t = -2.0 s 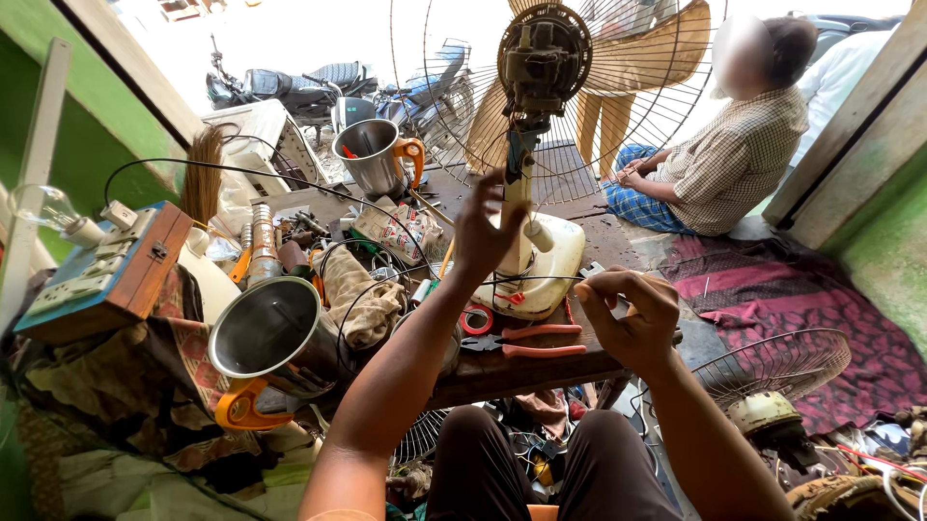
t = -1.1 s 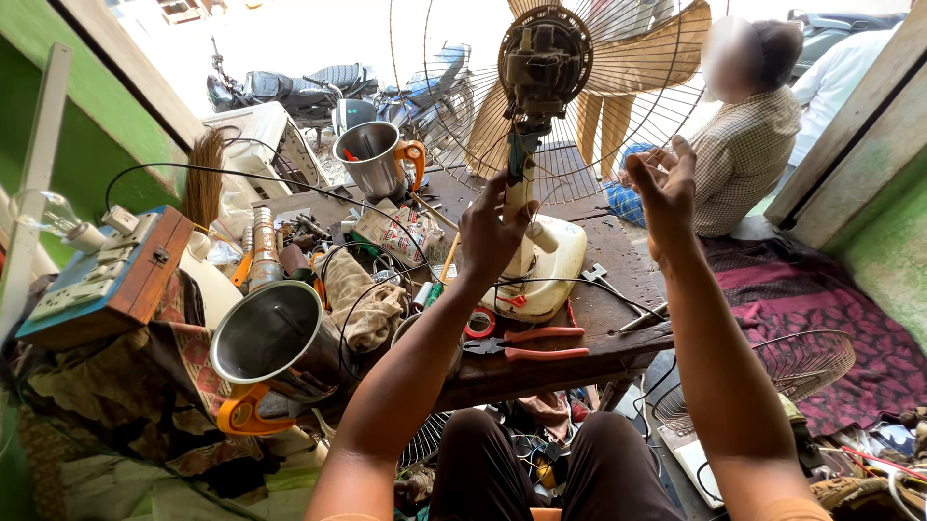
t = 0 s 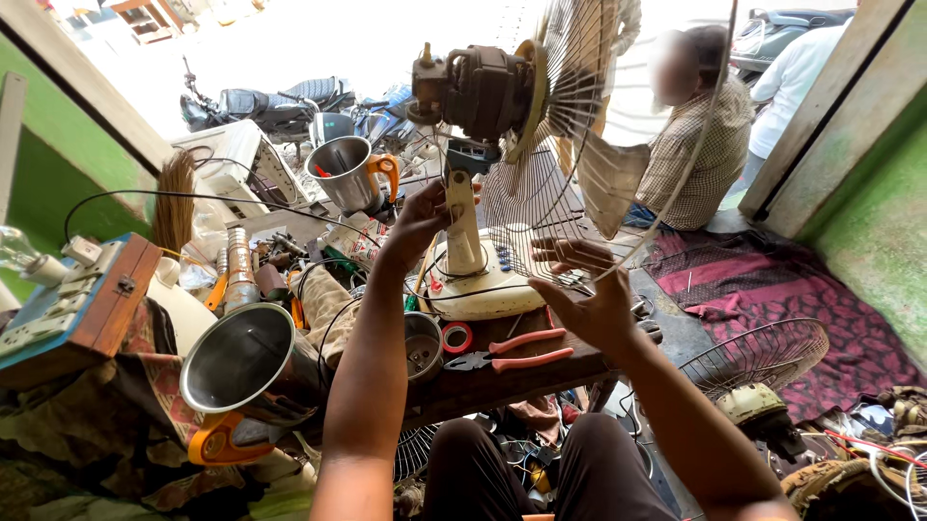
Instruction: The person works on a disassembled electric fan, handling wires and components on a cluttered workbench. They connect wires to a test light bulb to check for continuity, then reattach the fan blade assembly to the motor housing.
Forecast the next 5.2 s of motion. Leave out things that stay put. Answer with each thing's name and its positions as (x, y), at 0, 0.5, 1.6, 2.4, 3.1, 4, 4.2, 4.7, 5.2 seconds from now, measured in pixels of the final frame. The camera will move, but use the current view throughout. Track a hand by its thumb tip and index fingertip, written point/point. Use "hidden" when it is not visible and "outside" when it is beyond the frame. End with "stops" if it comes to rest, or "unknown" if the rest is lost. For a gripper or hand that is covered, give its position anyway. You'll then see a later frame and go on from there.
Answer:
table fan with wire guard: (500, 145) (504, 142) (490, 143) (478, 131) (488, 129) (477, 138) (476, 139) (477, 138) (484, 134)
left hand: (459, 214)/(466, 181) (462, 209)/(466, 180) (428, 189)/(412, 170) (564, 164)/(540, 110) (533, 160)/(532, 118) (518, 190)/(521, 144) (520, 187)/(518, 147) (525, 172)/(521, 150) (530, 169)/(518, 158)
right hand: (533, 285)/(560, 243) (598, 148)/(589, 120) (547, 144)/(567, 116) (547, 139)/(573, 117) (568, 135)/(582, 120) (565, 150)/(580, 126) (574, 132)/(571, 136) (585, 133)/(586, 128) (574, 142)/(586, 127)

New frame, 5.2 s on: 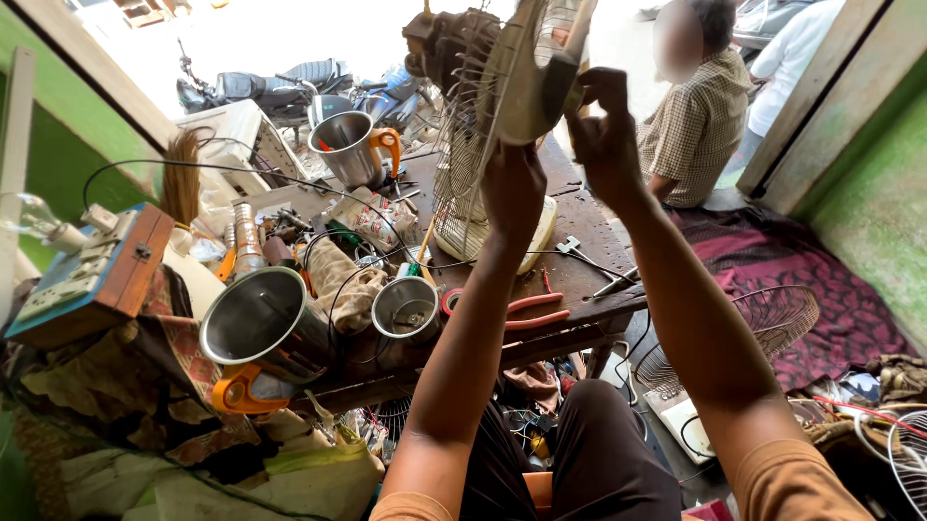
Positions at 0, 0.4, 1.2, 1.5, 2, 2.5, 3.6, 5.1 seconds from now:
left hand: (530, 140)/(519, 130) (533, 145)/(525, 139) (555, 137)/(538, 105) (552, 135)/(538, 108) (552, 133)/(538, 107) (551, 133)/(537, 109) (535, 141)/(531, 126) (535, 140)/(535, 136)
right hand: (574, 113)/(586, 98) (584, 107)/(598, 86) (584, 93)/(571, 130) (576, 105)/(564, 111) (580, 105)/(558, 120) (575, 107)/(551, 122) (577, 118)/(589, 93) (612, 89)/(588, 138)

